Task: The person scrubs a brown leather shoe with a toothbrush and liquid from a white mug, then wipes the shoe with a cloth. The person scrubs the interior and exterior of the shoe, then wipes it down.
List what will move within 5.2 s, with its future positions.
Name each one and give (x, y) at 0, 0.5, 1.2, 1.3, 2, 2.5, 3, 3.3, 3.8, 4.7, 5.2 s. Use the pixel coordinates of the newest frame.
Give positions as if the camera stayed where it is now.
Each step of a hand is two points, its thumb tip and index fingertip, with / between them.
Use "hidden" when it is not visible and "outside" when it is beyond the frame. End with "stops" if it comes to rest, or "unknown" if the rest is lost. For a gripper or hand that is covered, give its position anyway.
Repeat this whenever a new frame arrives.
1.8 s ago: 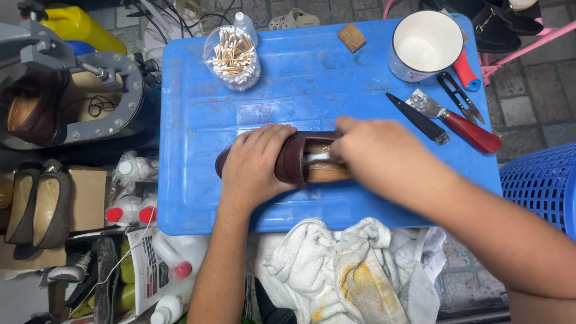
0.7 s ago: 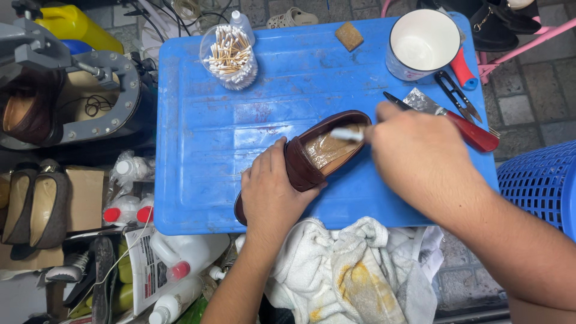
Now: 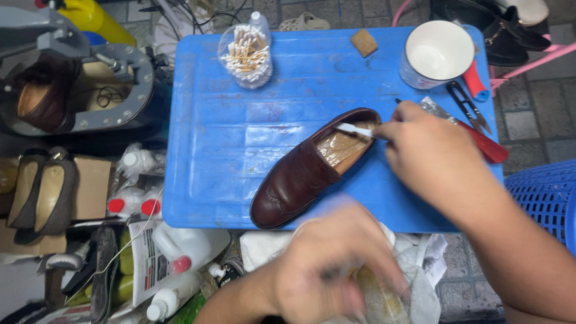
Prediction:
brown leather loafer: (311, 168) (311, 168) (328, 144) (354, 154) (375, 155) (373, 156) (373, 159) (378, 160) (375, 160) (386, 156) (383, 154)
white toothbrush: (367, 133) (371, 139) (374, 117) (366, 113) (369, 132) (365, 127) (358, 130) (373, 142) (378, 144) (462, 125) (462, 128)
left hand: (366, 302)/(382, 255) outside/(333, 260) (340, 187)/(293, 136) (384, 193)/(321, 143) (328, 155)/(330, 84) (326, 158)/(331, 86) (327, 153)/(332, 94) (327, 153)/(331, 96) (326, 155)/(328, 99) (343, 115)/(337, 115) (315, 114)/(316, 111)
right hand: (392, 147)/(379, 135) (372, 149)/(375, 134) (374, 136)/(379, 122) (366, 130)/(369, 118) (390, 152)/(375, 140) (386, 148)/(366, 138) (380, 150)/(362, 142) (395, 149)/(385, 147) (400, 152)/(390, 149) (520, 133)/(497, 131) (520, 136)/(497, 133)

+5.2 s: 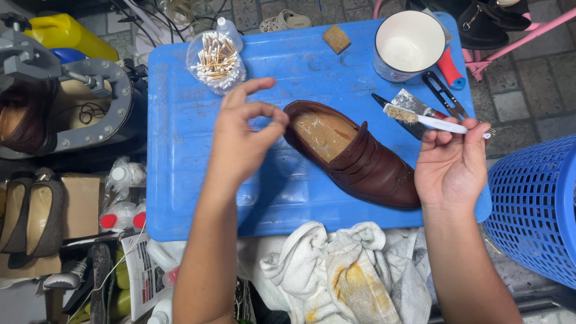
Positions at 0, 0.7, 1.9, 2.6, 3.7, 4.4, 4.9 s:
white toothbrush: (435, 122) (433, 123) (434, 119) (432, 119) (431, 119) (428, 122) (465, 105)
left hand: (282, 123)/(283, 119) (322, 131)/(319, 127) (316, 98)/(315, 100) (300, 101)/(287, 101) (321, 124)/(320, 120) (300, 111)/(296, 109) (275, 171)/(257, 92)
right hand: (491, 127)/(469, 125) (488, 126)/(466, 128) (483, 128)/(464, 127) (480, 127)/(463, 126) (481, 127)/(462, 126) (481, 129)/(462, 128) (530, 115)/(502, 109)

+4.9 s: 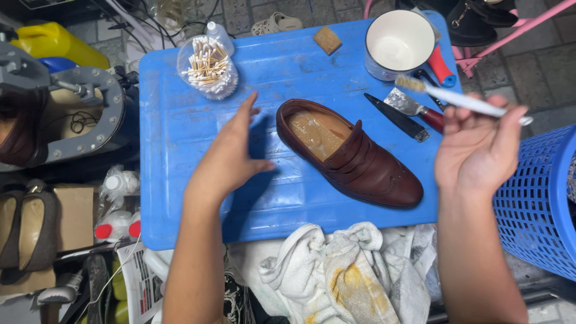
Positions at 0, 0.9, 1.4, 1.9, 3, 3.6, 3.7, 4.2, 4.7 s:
brown leather loafer: (349, 155) (284, 142) (309, 131) (312, 134) (311, 128) stops
white toothbrush: (461, 101) (411, 60) (425, 52) (400, 149) (337, 145) (326, 133) (339, 139) (357, 139) (373, 160)
left hand: (273, 172)/(254, 92) (289, 191)/(203, 167) (360, 217)/(279, 161) (282, 107)/(284, 71) (291, 102)/(297, 72) (293, 107)/(292, 69) stops
right hand: (525, 109)/(497, 104) (412, 63)/(408, 60) (438, 53)/(432, 47) (427, 148)/(421, 143) (371, 164)/(346, 151) (337, 149)/(325, 134) (357, 160)/(347, 144) (379, 167)/(369, 153) (408, 197)/(389, 179)

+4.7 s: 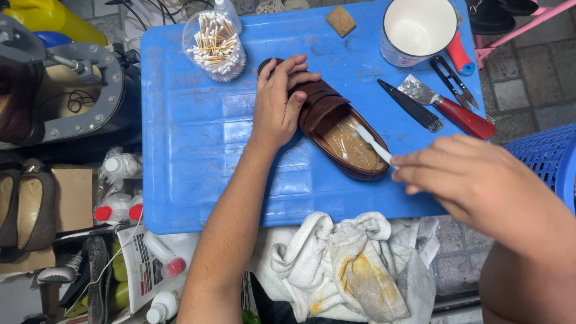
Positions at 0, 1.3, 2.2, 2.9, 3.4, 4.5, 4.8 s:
white toothbrush: (383, 153) (347, 143) (384, 164) (360, 146) (368, 134) (421, 109) (421, 109)
stained white cloth: (347, 267) (347, 267) (347, 267) (347, 267) (347, 267) (371, 270) (399, 242)
left hand: (304, 94)/(301, 56) (301, 96)/(298, 61) (303, 95)/(301, 61) (306, 95)/(301, 63) (304, 94)/(299, 67) (351, 239)/(344, 230) (367, 208)/(359, 187)
right hand: (419, 191)/(400, 173) (383, 168)/(358, 158) (419, 196)/(397, 182) (380, 169)/(367, 165) (391, 154)/(375, 143) (396, 236)/(407, 197) (468, 194)/(459, 186)

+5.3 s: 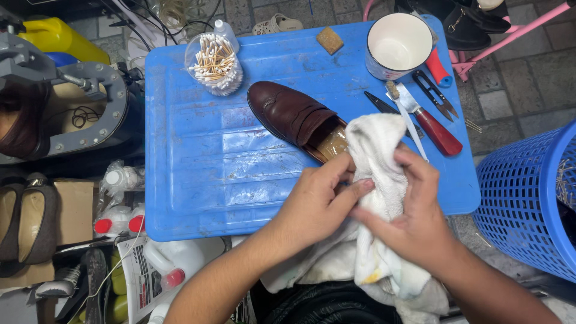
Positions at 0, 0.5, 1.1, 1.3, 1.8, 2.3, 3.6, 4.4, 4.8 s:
stained white cloth: (383, 212) (386, 232) (378, 215) (380, 211) (388, 210) (388, 210) (398, 222) (406, 224) (394, 211)
left hand: (371, 184)/(362, 179) (292, 162)/(313, 88) (299, 163)/(312, 95) (299, 163)/(313, 95) (304, 163)/(314, 93) (305, 162)/(314, 91) (311, 157)/(314, 94) (310, 156)/(315, 95) (309, 154)/(318, 99)
right hand: (366, 202)/(401, 153) (341, 156)/(340, 124) (327, 153)/(314, 142) (322, 148)/(317, 143) (334, 164)/(323, 157) (332, 156)/(323, 148) (360, 167)/(360, 160) (373, 184)/(375, 167) (341, 147)/(325, 139)

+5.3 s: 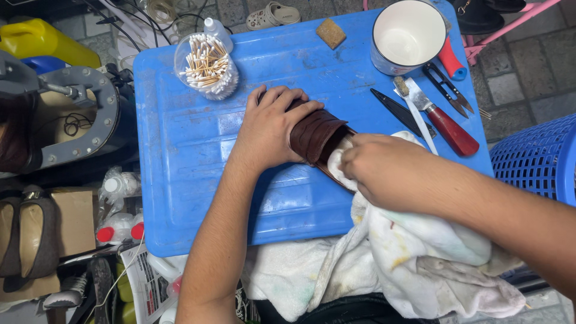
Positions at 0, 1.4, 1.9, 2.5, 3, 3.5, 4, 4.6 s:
brown leather loafer: (317, 137) (302, 171) (304, 172) (294, 159) (317, 148) (294, 167) (325, 176) (325, 206)
stained white cloth: (419, 248) (370, 269) stops
left hand: (312, 161)/(318, 106) (292, 206)/(270, 134) (275, 192)/(251, 134) (314, 160)/(313, 131) (230, 187)/(241, 186) (165, 182)/(192, 135) (194, 164)/(223, 167) (336, 183)/(326, 162)
right hand: (364, 184)/(349, 178) (356, 201)/(358, 138) (331, 219)/(356, 156) (328, 207)/(321, 204) (354, 191)/(388, 131) (373, 201)/(370, 135) (425, 175)/(397, 148) (393, 190)/(363, 164)

